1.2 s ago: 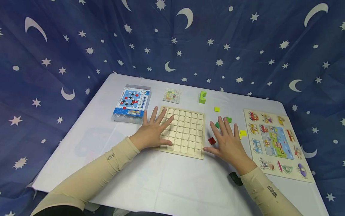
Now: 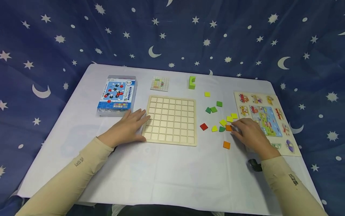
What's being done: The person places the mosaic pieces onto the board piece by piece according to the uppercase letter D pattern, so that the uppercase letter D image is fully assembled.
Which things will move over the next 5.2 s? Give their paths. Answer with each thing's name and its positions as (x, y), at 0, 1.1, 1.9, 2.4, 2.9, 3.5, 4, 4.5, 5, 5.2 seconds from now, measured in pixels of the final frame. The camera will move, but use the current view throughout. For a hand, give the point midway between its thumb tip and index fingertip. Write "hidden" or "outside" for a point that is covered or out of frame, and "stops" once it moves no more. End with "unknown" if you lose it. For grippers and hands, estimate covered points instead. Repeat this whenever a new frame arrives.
green square tile: (219, 104) (217, 104) (161, 105) stops
green square tile: (214, 110) (214, 110) (214, 110) (214, 110) (214, 110) (213, 110) (213, 110) (213, 109) (186, 105) (171, 106)
right hand: (231, 129) (218, 106) (162, 105) (159, 107) (159, 107) (197, 104) (212, 112) (212, 111) (187, 106) (171, 106)

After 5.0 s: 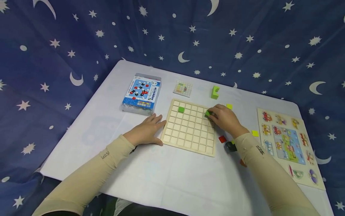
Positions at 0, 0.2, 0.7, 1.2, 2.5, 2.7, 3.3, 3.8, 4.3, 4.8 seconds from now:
green square tile: (208, 113) (193, 113) (187, 111) stops
yellow square tile: (249, 136) (249, 136) (249, 136) (249, 136) (236, 121) (216, 117) (193, 113) stops
right hand: (209, 114) (193, 113) (186, 112) (195, 112) (236, 123) (216, 117) (193, 114) (195, 113) (230, 113) (230, 108)

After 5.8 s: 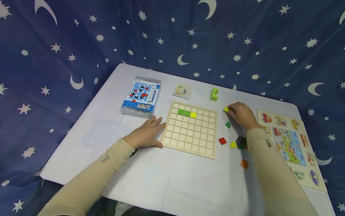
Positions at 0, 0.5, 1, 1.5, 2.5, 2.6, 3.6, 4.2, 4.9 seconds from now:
yellow square tile: (226, 110) (206, 110) (179, 117) stops
yellow square tile: (249, 137) (249, 137) (249, 137) (249, 137) hidden hidden (249, 138) (235, 130) (185, 125)
right hand: (227, 111) (206, 110) (181, 117) (180, 118) (236, 128) (240, 131) (248, 139) (235, 131) (186, 125)

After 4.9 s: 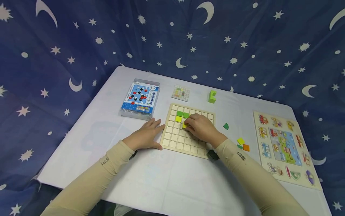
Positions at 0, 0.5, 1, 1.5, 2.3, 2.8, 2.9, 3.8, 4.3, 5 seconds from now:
yellow square tile: (184, 126) (177, 124) stops
yellow square tile: (241, 141) (241, 141) (241, 141) (241, 141) (241, 140) (236, 137) (229, 135) (176, 130) stops
right hand: (185, 126) (176, 125) (177, 126) (210, 133) (241, 142) (235, 139) (228, 137) (176, 131) (177, 132) (239, 143)

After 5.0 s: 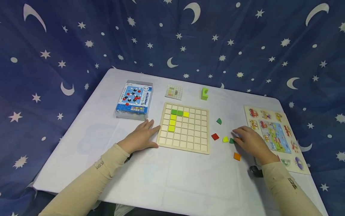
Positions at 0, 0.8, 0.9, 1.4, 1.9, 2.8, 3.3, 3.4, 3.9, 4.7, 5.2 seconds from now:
orange square tile: (239, 139) (239, 139) (238, 138) (205, 130) (169, 135) stops
orange square tile: (237, 157) (237, 157) (237, 157) (237, 157) (237, 157) hidden hidden hidden (238, 155) (223, 146) (183, 136)
right hand: (232, 136) (235, 139) (234, 139) (203, 130) (167, 134) (199, 134) (228, 148) (230, 151) (234, 156) (220, 147) (180, 137)

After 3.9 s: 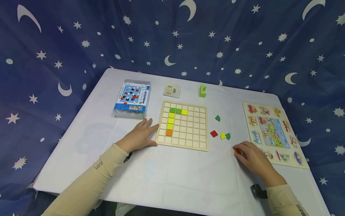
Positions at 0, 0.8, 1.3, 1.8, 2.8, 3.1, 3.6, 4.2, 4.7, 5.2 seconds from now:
orange square tile: (237, 151) (221, 143) (181, 134) (175, 133) stops
yellow quarter-circle tile: (223, 136) (223, 136) (223, 136) (223, 136) (223, 136) (222, 135) (220, 135) (206, 132) (182, 136) (182, 135)
right hand: (233, 152) (218, 144) (179, 135) (172, 134) (218, 134) (222, 137) (221, 137) (205, 133) (181, 137) (181, 136)

